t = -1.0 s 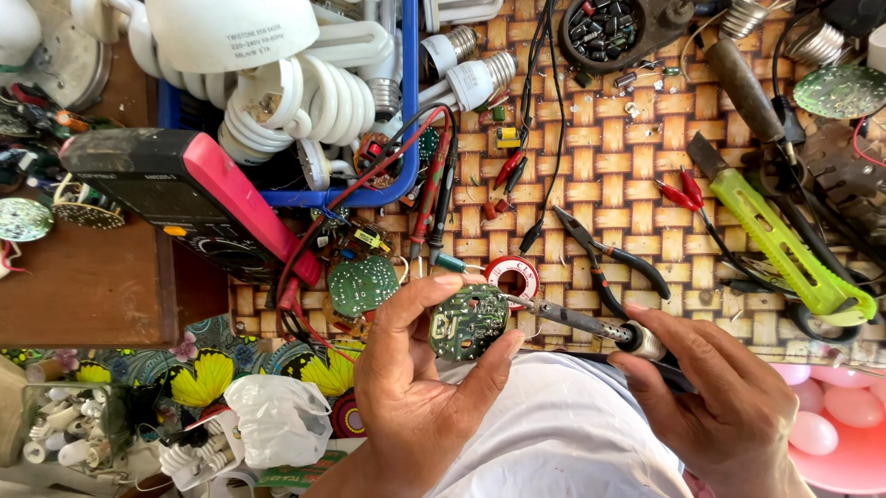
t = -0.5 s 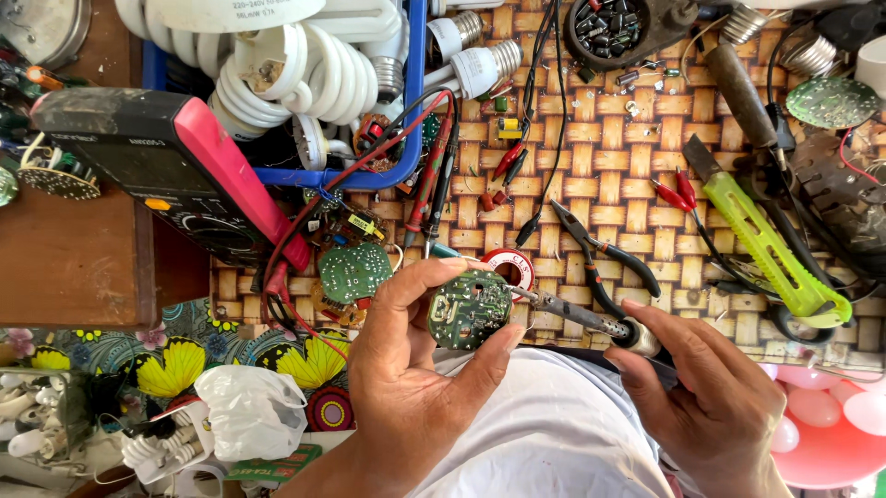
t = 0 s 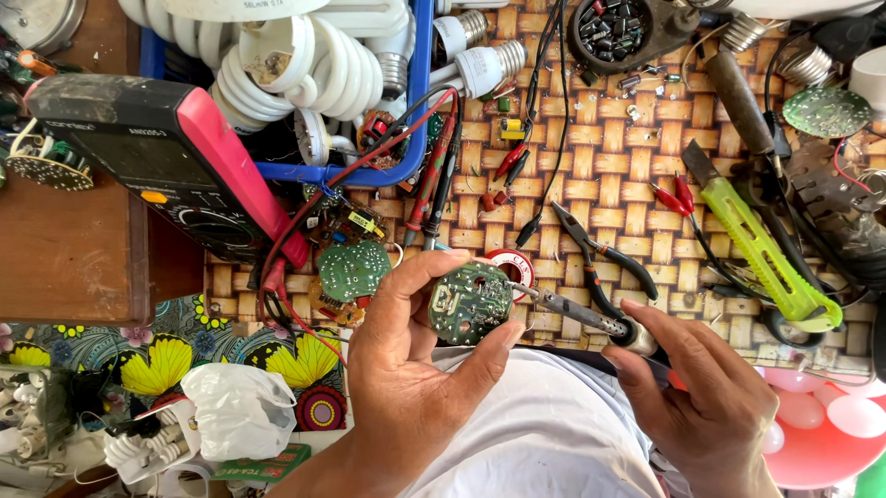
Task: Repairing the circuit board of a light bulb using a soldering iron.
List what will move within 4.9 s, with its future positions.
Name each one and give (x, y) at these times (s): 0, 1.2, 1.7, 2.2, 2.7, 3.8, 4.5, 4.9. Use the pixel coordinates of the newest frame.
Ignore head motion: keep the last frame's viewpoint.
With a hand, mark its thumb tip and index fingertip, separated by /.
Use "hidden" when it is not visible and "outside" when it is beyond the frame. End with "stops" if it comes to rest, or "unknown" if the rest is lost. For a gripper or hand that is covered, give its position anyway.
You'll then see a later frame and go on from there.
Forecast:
soldering iron: (626, 332) (628, 330) (628, 331) (632, 329) (637, 333) (641, 341) stops
left hand: (511, 331)/(457, 263) (509, 326)/(461, 255) (502, 319)/(464, 251) (500, 319)/(460, 242) (498, 317)/(466, 241) (497, 325)/(469, 246) stops
right hand: (615, 345)/(637, 312) (614, 341)/(637, 307) (616, 338)/(639, 307) (615, 335)/(647, 309) (613, 337)/(654, 318) (614, 343)/(659, 326) stops

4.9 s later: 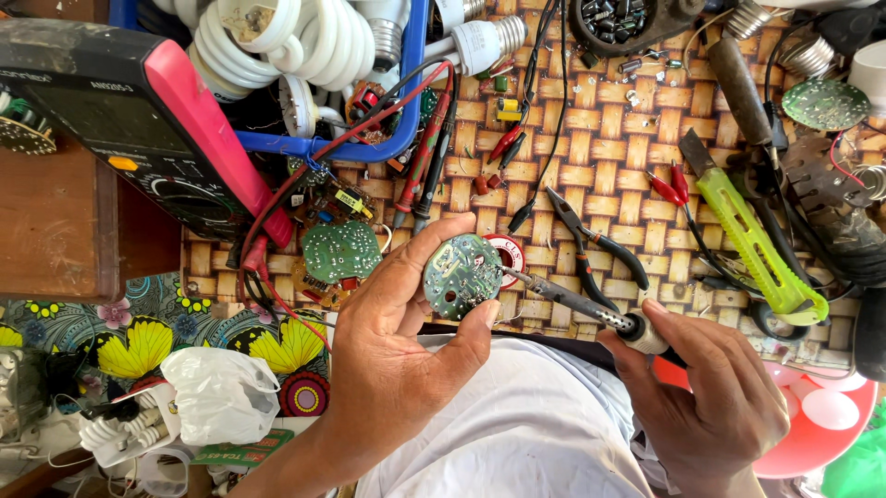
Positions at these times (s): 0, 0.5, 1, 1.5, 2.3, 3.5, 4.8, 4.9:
round green circuit board: (462, 277) (463, 274) (466, 276) (464, 274) (473, 280) (488, 321) (510, 315) (508, 315)
soldering iron: (634, 328) (634, 327) (634, 329) (638, 329) (647, 332) (667, 256) (667, 260) (671, 264)
left hand: (491, 310)/(465, 223) (492, 308)/(466, 221) (501, 310)/(467, 230) (494, 309)/(464, 224) (503, 319)/(479, 229) (531, 327)/(479, 292) (561, 350)/(509, 267) (558, 346)/(510, 269)
right hand: (605, 330)/(654, 317) (605, 328)/(655, 316) (605, 324)/(660, 320) (617, 325)/(662, 328) (631, 330)/(672, 333) (645, 258)/(685, 239) (649, 267)/(690, 245) (651, 269)/(693, 246)

